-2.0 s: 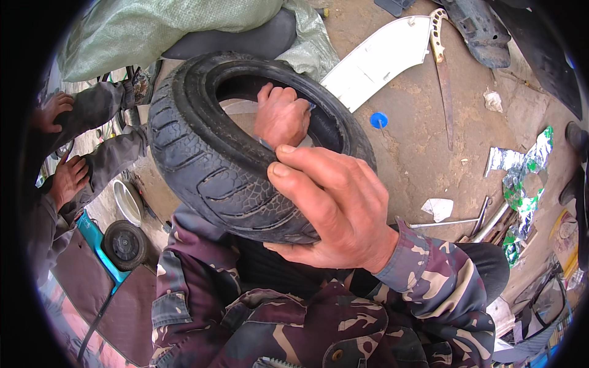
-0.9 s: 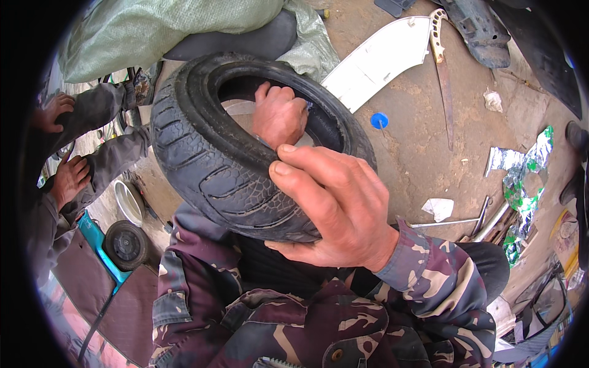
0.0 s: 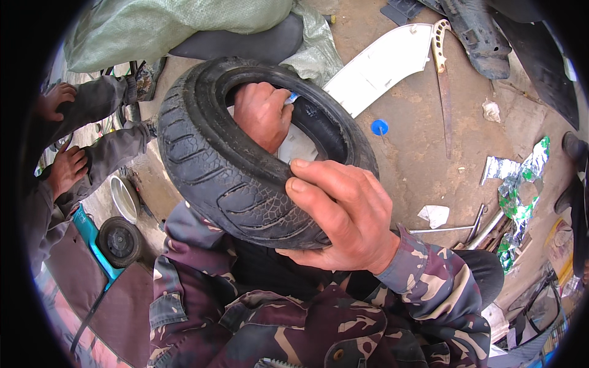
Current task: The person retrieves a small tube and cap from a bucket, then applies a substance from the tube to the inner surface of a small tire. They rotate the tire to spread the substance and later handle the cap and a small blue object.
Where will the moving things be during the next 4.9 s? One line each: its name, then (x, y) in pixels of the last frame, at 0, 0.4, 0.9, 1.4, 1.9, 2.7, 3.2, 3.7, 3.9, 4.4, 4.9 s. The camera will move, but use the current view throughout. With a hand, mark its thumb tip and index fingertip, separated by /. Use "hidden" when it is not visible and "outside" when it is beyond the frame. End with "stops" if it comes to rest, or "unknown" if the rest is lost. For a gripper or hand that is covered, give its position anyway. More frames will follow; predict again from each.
small blue and white glue tube: (290, 98) (313, 110) hidden hidden hidden (306, 105) (307, 104) (310, 107) (310, 109) (309, 114) (303, 109)
left hand: (288, 106)/(288, 96) (307, 115)/(308, 110) (304, 113)/(305, 112) (300, 113)/(302, 111) (297, 109)/(300, 102) (301, 110)/(302, 104) stops
right hand: (286, 237)/(291, 181) (284, 237)/(286, 180) (282, 236)/(292, 179) (287, 236)/(290, 174) stops

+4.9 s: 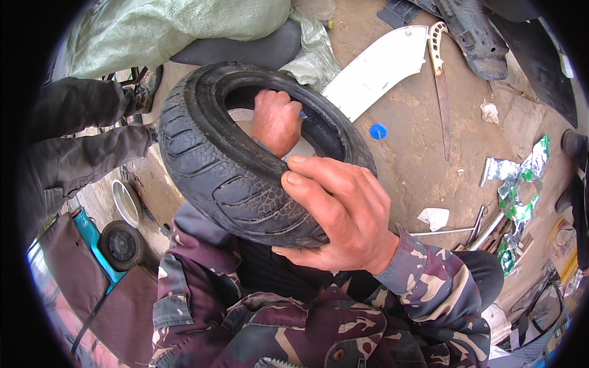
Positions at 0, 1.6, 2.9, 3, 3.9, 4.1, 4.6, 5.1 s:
small black scooter tire: (266, 155) (272, 154) hidden hidden (268, 155) (269, 154) (260, 138) (311, 87)
small blue and white glue tube: (302, 114) (300, 113) (313, 116) (311, 122) (304, 113) (295, 109) (285, 120) (273, 133)
left hand: (300, 117)/(300, 110) (298, 116)/(298, 109) (311, 121)/(306, 119) (308, 123)/(303, 121) (302, 117)/(299, 113) (292, 116)/(290, 107) (276, 140)/(280, 117) (262, 135)/(262, 126)

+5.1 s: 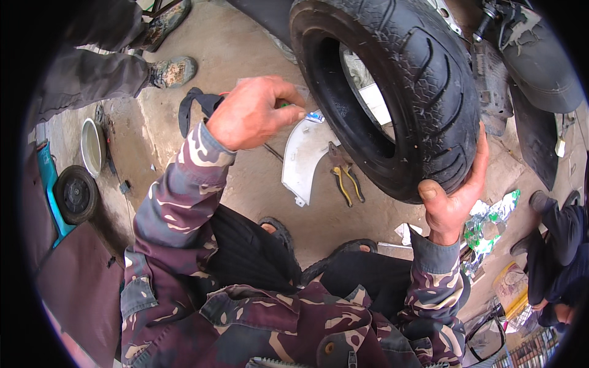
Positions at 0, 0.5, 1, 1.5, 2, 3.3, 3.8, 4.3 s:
small black scooter tire: (387, 92) (376, 92) (373, 84) (385, 89) (377, 89) (358, 70) (333, 66) (319, 23)
small blue and white glue tube: (309, 115) (305, 106) (333, 92) (343, 108) hidden (306, 131) (315, 163) (329, 143)
left hand: (300, 113)/(298, 104) (294, 104)/(290, 95) (330, 95)/(330, 84) (336, 101)/(338, 99) (352, 94)/(370, 75) (301, 132)/(303, 118) (308, 167)/(315, 152) (319, 143)/(321, 130)
right hand: (424, 186)/(473, 115) (405, 176)/(456, 99) (401, 161)/(454, 84) (424, 148)/(459, 84) (402, 152)/(447, 77) (379, 153)/(426, 74) (357, 99)/(368, 16) outside

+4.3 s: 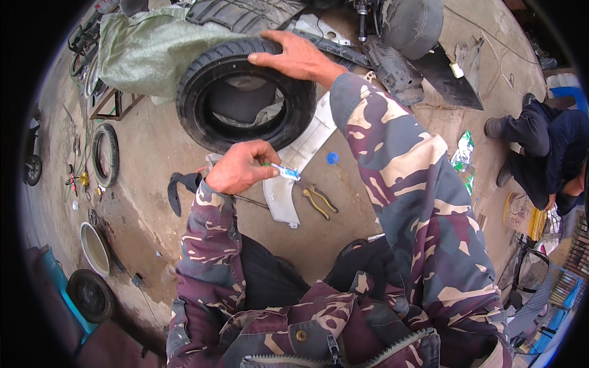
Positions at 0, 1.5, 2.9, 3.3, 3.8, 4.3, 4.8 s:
small blue and white glue tube: (283, 171) (296, 133) (301, 158) (320, 161) stops
blue mushroom tire patch with stem: (332, 158) (380, 117) (363, 124) (355, 127) (356, 131) (362, 132) (363, 133)
left hand: (276, 173)/(274, 165) (291, 142)/(294, 137) (304, 163)/(291, 162) (331, 127)/(333, 122) (346, 137)/(347, 131) (348, 147)/(349, 136) (346, 146)/(349, 136)
right hand: (251, 62)/(266, 32) (381, 128)/(371, 125) (362, 137)/(360, 136) (357, 140)/(355, 145) (352, 146)/(349, 144) (355, 149)/(359, 139) (358, 149)/(361, 140)

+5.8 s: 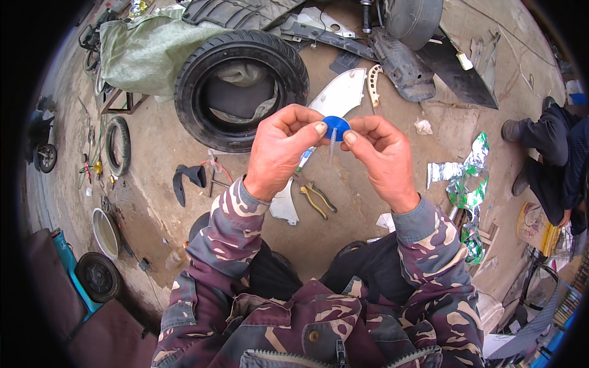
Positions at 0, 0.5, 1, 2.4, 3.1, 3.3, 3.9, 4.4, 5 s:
blue mushroom tire patch with stem: (335, 130) (333, 127) (334, 133) (337, 139) (340, 136) (339, 137) (343, 146) (346, 149) (343, 155)
left hand: (320, 124)/(323, 119) (327, 135)/(327, 130) (325, 138)/(331, 132) (329, 149)/(331, 145) (331, 153)/(333, 145) (333, 148)/(335, 145) (329, 150)/(336, 148) (325, 153)/(334, 155) (322, 156)/(331, 157)
right hand: (346, 135)/(343, 125) (343, 139)/(349, 127) (338, 149)/(344, 140) (342, 158)/(345, 142) (345, 156)/(345, 144) (346, 155)/(346, 143) (345, 146)/(343, 121) (348, 147)/(341, 141) (346, 151)/(336, 148)

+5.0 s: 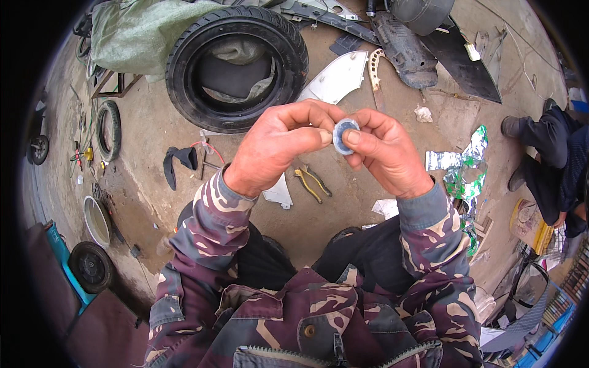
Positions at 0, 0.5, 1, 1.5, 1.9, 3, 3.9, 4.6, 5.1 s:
blue mushroom tire patch with stem: (345, 136) (345, 142) (342, 143) (341, 134) (334, 132) (334, 136) (343, 131) (335, 136) (331, 134)
left hand: (323, 137)/(332, 138) (321, 142)/(328, 144) (320, 149)/(329, 148) (322, 143)/(332, 139) (313, 137)/(325, 130) (322, 117)/(329, 123) (333, 119)/(327, 116) (322, 140)/(324, 127) (319, 137)/(324, 125)
right hand: (349, 132)/(337, 129) (343, 140)/(338, 137) (341, 144)/(338, 132) (346, 123)/(334, 125) (348, 121)/(330, 127) (353, 123)/(335, 135) (349, 139)/(346, 129) (344, 148)/(340, 136) (340, 147)/(337, 136)

